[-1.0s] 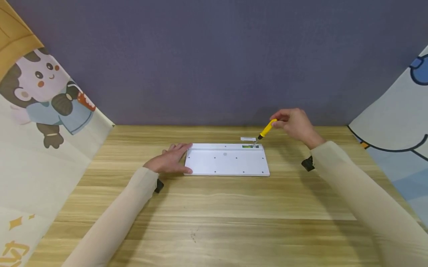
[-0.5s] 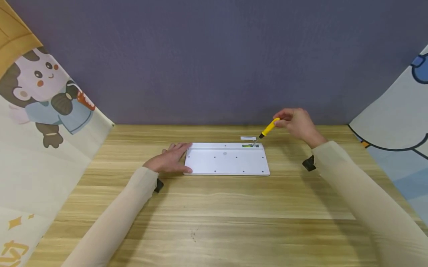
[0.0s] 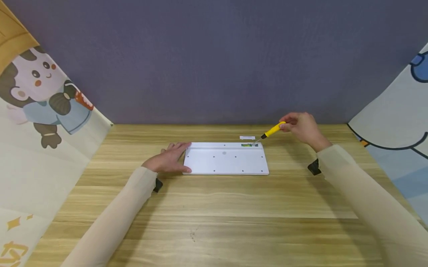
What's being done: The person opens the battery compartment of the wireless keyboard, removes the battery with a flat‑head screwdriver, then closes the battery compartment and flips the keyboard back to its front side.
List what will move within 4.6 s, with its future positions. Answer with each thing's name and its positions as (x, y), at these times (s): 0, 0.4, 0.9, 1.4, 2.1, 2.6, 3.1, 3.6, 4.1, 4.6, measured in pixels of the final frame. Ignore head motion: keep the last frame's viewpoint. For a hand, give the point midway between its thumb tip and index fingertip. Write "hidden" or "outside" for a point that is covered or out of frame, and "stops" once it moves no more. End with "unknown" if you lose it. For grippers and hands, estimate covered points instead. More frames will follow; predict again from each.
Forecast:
yellow flat-head screwdriver: (270, 133) (270, 133) (271, 134) (272, 136) (276, 134) (287, 136) (285, 149) (282, 153) stops
right hand: (283, 125) (284, 125) (286, 127) (287, 129) (292, 126) (304, 136) (296, 156) (288, 159) (288, 158) (292, 155)

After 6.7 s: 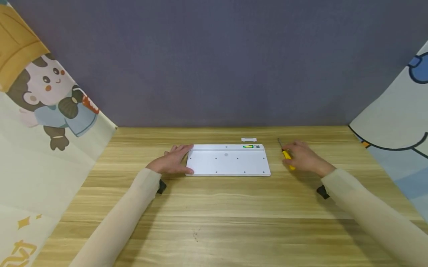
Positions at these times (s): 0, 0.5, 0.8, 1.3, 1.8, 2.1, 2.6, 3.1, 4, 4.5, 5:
right hand: (286, 156) (285, 153) (270, 157) (266, 158) (266, 159) unknown

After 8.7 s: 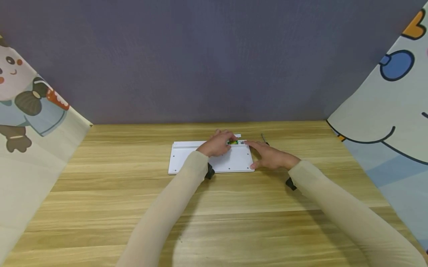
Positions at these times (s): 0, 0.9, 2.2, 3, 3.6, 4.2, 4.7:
green battery: (233, 142) (235, 142) (187, 129) (174, 135) stops
left hand: (236, 143) (238, 143) (188, 131) (174, 134) (175, 135) (176, 138) (179, 156)

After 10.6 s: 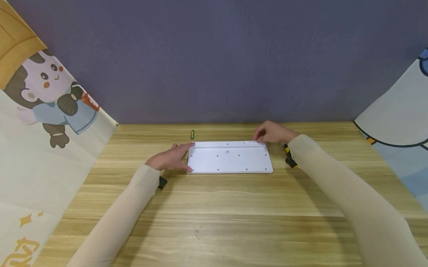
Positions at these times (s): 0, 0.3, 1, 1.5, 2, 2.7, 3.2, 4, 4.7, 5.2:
white wireless keyboard: (229, 157) (229, 157) (229, 157) (229, 157) (229, 157) (229, 157) (228, 158) (222, 151) (219, 141) (216, 132)
right hand: (259, 142) (258, 142) (256, 146) (259, 156) (245, 158) (212, 159) (205, 161) (206, 150) (208, 134) (215, 123)

